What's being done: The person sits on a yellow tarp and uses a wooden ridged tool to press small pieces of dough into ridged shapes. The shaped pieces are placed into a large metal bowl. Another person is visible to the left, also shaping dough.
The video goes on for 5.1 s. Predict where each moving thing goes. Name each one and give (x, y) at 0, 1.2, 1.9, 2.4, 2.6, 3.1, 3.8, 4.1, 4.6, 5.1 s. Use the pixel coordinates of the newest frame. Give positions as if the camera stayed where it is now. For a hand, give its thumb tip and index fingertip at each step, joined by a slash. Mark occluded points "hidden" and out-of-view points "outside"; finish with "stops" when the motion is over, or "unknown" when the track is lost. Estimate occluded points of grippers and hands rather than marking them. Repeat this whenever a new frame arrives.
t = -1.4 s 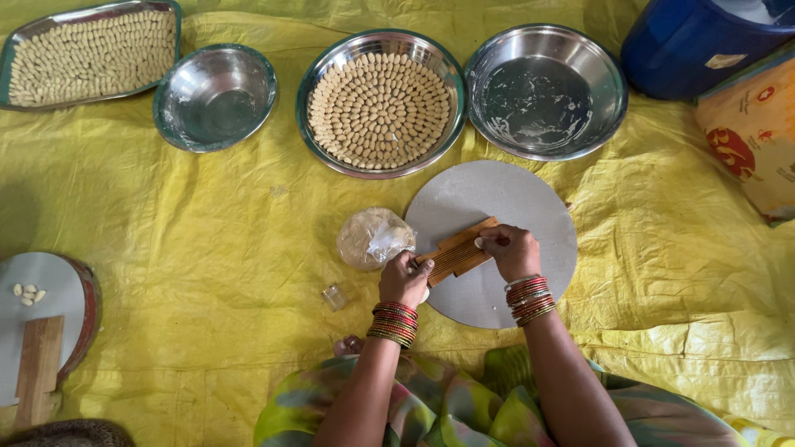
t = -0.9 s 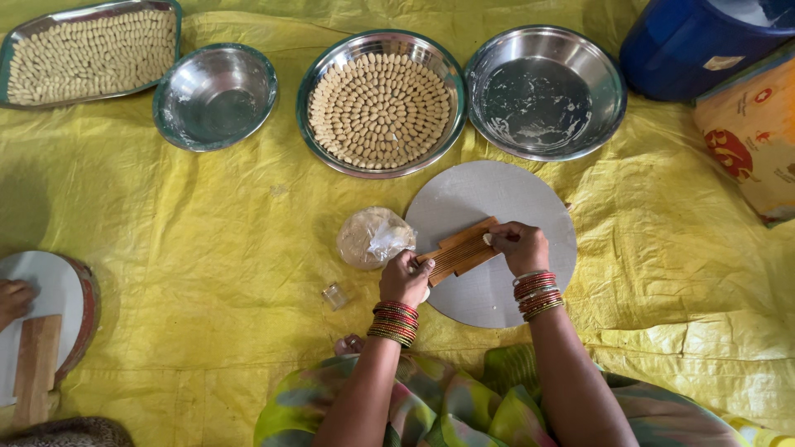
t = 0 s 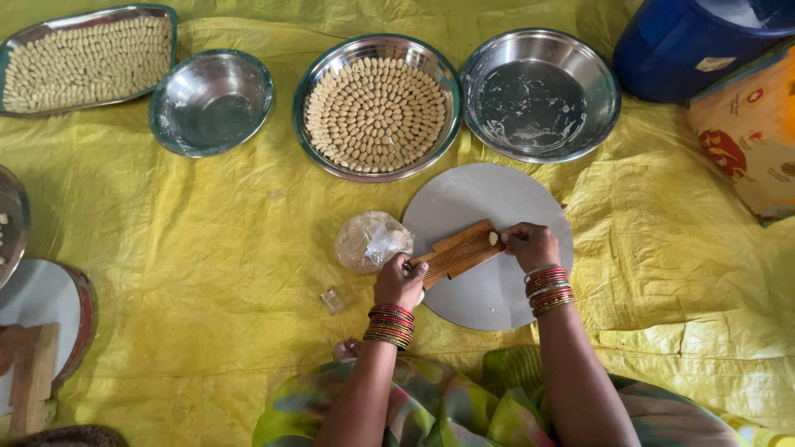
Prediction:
palm-sized dough lump: (419, 297) hidden (422, 271) (435, 288) (441, 285) (436, 275) (436, 271) (424, 286) (420, 297) (426, 289)
small dough piece: (493, 237) hidden (525, 221) stops
small dough piece: hidden hidden hidden hidden hidden hidden hidden (493, 228) (509, 220) (481, 232)
left hand: (426, 264)/(415, 265) (413, 264)/(399, 258) (397, 238)/(428, 240) (436, 258)/(450, 271) (447, 263)/(459, 258) (449, 259)/(445, 248) (448, 266)/(446, 239) (424, 261)/(433, 269) (426, 259)/(425, 278) (432, 267)/(432, 256)
right hand: (505, 235)/(504, 234) (520, 226)/(521, 220) (423, 284)/(414, 252) (446, 277)/(437, 266) (455, 277)/(444, 265) (464, 260)/(452, 251) (467, 247)/(461, 237) (498, 230)/(493, 220) (507, 218)/(502, 219) (480, 231)/(472, 242)

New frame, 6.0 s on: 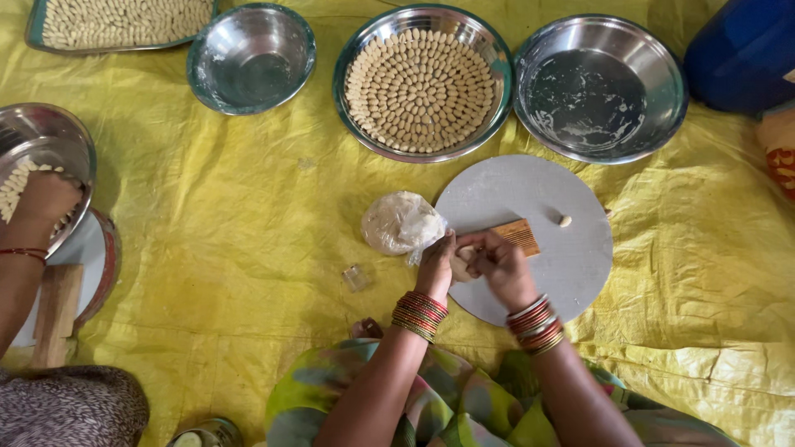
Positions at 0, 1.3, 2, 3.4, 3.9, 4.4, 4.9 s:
ridged wooden comb: (504, 241) (502, 246) (500, 245) (491, 249) stops
palm-sized dough lump: (463, 264) (448, 275) (435, 256) (439, 269) stops
small dough piece: hidden (539, 220) hidden (498, 239) (503, 237) (511, 236) (510, 236)
left hand: (449, 232)/(464, 239) (450, 270)/(420, 230) (461, 269)/(436, 242) (447, 247)/(440, 256) (447, 248)/(440, 256) (447, 251)/(438, 258) (440, 249)/(435, 257)
right hand: (474, 252)/(467, 241) (539, 217)/(533, 215) (536, 224)/(531, 220) (497, 240)/(498, 232) (508, 236)/(506, 231) (515, 235)/(518, 234) (524, 230)/(521, 227)

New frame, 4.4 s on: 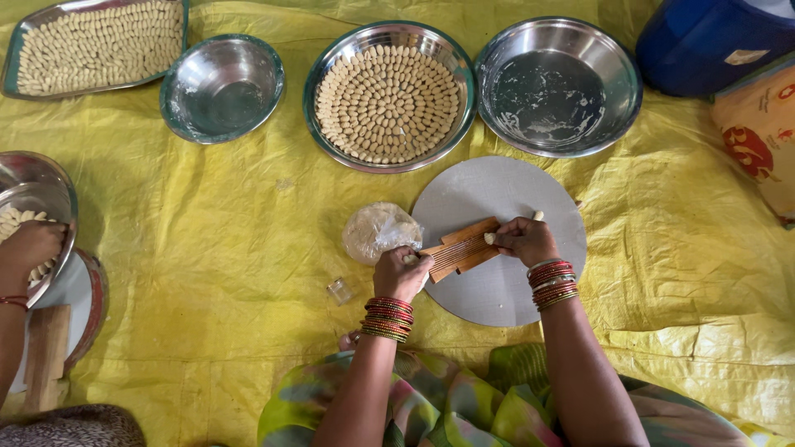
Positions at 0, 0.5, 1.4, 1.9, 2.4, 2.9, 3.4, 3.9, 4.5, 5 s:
ridged wooden comb: (462, 252) (460, 252) (472, 238) (472, 238) (472, 238) (472, 238) (472, 238) (474, 244) (467, 240) (467, 240)
palm-sized dough lump: (422, 279) (425, 275) (429, 269) (437, 265) (444, 278) (440, 268) (432, 277) (425, 279) (433, 273) (439, 279)
small dough piece: (491, 237) (490, 238) (516, 224) (535, 214) stops
small dough piece: hidden hidden hidden hidden hidden hidden (498, 229) (504, 222) (451, 254) (448, 252)
left hand: (429, 257)/(422, 265) (423, 256)/(419, 265) (432, 243)/(428, 255) (419, 230)/(449, 238) (447, 247)/(459, 239) (453, 254)/(450, 234) (435, 251)/(428, 224) (439, 245)/(426, 261) (429, 238)/(439, 253) (443, 253)/(449, 259)
right hand: (496, 236)/(499, 235) (503, 230)/(500, 228) (531, 218)/(528, 207) (451, 269)/(439, 244) (459, 262)/(452, 251) (462, 251)/(459, 242) (499, 229)/(502, 223) (505, 227)/(505, 217) (455, 258)/(451, 245) (456, 261)/(451, 247)

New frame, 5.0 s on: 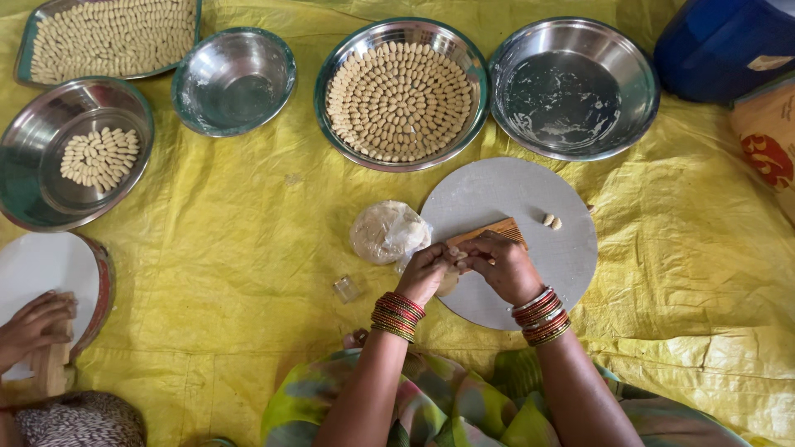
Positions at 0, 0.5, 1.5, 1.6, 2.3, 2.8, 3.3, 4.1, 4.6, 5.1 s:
ridged wooden comb: (482, 237) (482, 237) (482, 237) (482, 237) (471, 247) (470, 247) (465, 250) (464, 248) (468, 247) (461, 251)
palm-sized dough lump: (446, 279) (443, 276) (431, 280) (429, 278) hidden hidden hidden hidden (422, 278) (424, 281)
small dough piece: (456, 253) (464, 256) (493, 227) (492, 232) (501, 230) (508, 227) (502, 232) (505, 232) (507, 233) (481, 246)
left hand: (451, 254)/(457, 259) (459, 256)/(461, 261) (431, 248)/(431, 255) (427, 247)/(430, 254) (441, 263)/(410, 239) (441, 265)/(414, 242) (435, 258)/(417, 247) (433, 256)/(416, 245) (437, 245)/(429, 243) (430, 245)/(425, 255)
right hand: (464, 263)/(460, 248) (473, 264)/(469, 249) (496, 227)/(490, 232) (498, 230)/(497, 228) (502, 230)/(499, 227) (508, 230)/(510, 227) (506, 232)/(504, 232) (509, 227)/(504, 227) (513, 224)/(506, 228) (479, 247)/(476, 239)

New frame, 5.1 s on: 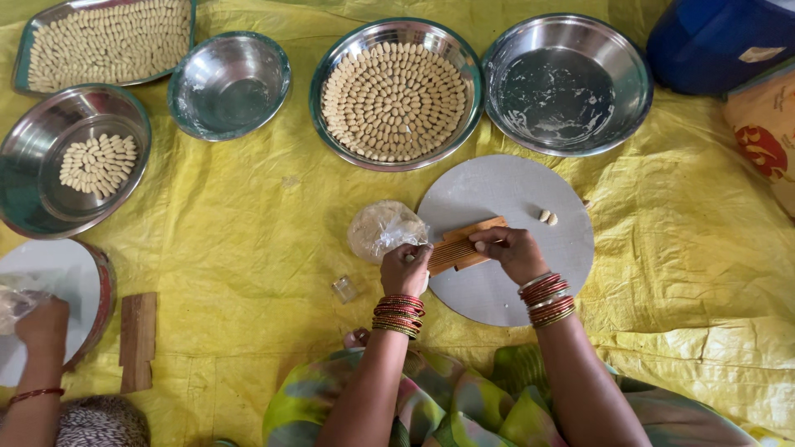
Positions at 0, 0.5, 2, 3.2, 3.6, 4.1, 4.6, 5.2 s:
ridged wooden comb: (460, 251) (460, 250) (465, 250) (476, 246) stops
palm-sized dough lump: (424, 282) hidden hidden (436, 273) (445, 270) (460, 277) (451, 267) (439, 285)
small dough piece: (479, 246) (476, 246) (496, 241) (531, 212) stops
left hand: (429, 245)/(424, 256) (432, 245)/(425, 261) (427, 250)/(418, 257) (432, 235)/(438, 244) (438, 237)/(453, 239) (463, 246)/(474, 264) (461, 250)/(468, 253) (442, 267)/(448, 246)
right hand: (478, 247)/(474, 239) (475, 247)/(479, 240) (503, 238)/(505, 239) (489, 243)/(485, 221) (453, 269)/(445, 250) (471, 258)/(464, 248) (476, 245)/(470, 236) (526, 217)/(517, 212)

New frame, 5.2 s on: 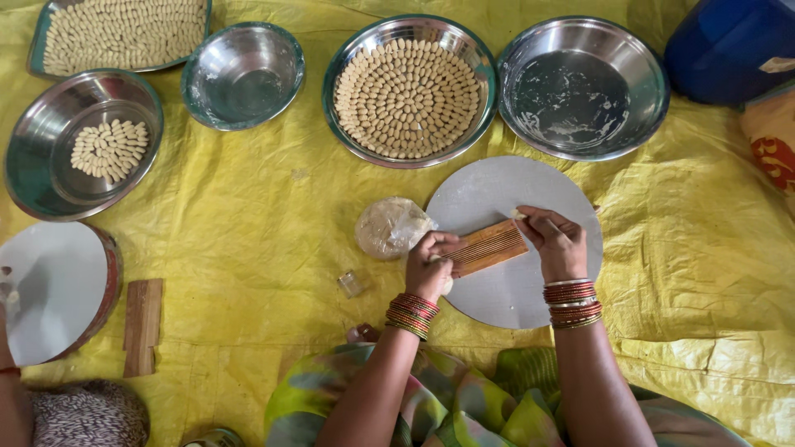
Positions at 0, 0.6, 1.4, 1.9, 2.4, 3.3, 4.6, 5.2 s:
small dough piece: (517, 214) (498, 229) (474, 249) (530, 217) (525, 222) (508, 237) (498, 239) (508, 236)
left hand: (448, 264)/(454, 244) (462, 241)/(475, 254) (464, 250)/(466, 255) (442, 248)/(440, 240) (435, 243)/(439, 258) (451, 241)/(428, 248) (450, 248)/(435, 261) (450, 248)/(437, 262)
right hand: (535, 217)/(526, 212) (474, 257)/(469, 245) (477, 255)/(480, 244) (530, 217)/(530, 206) (527, 218)/(525, 215) (511, 235)/(507, 233) (502, 239)/(502, 233) (513, 236)/(513, 231)

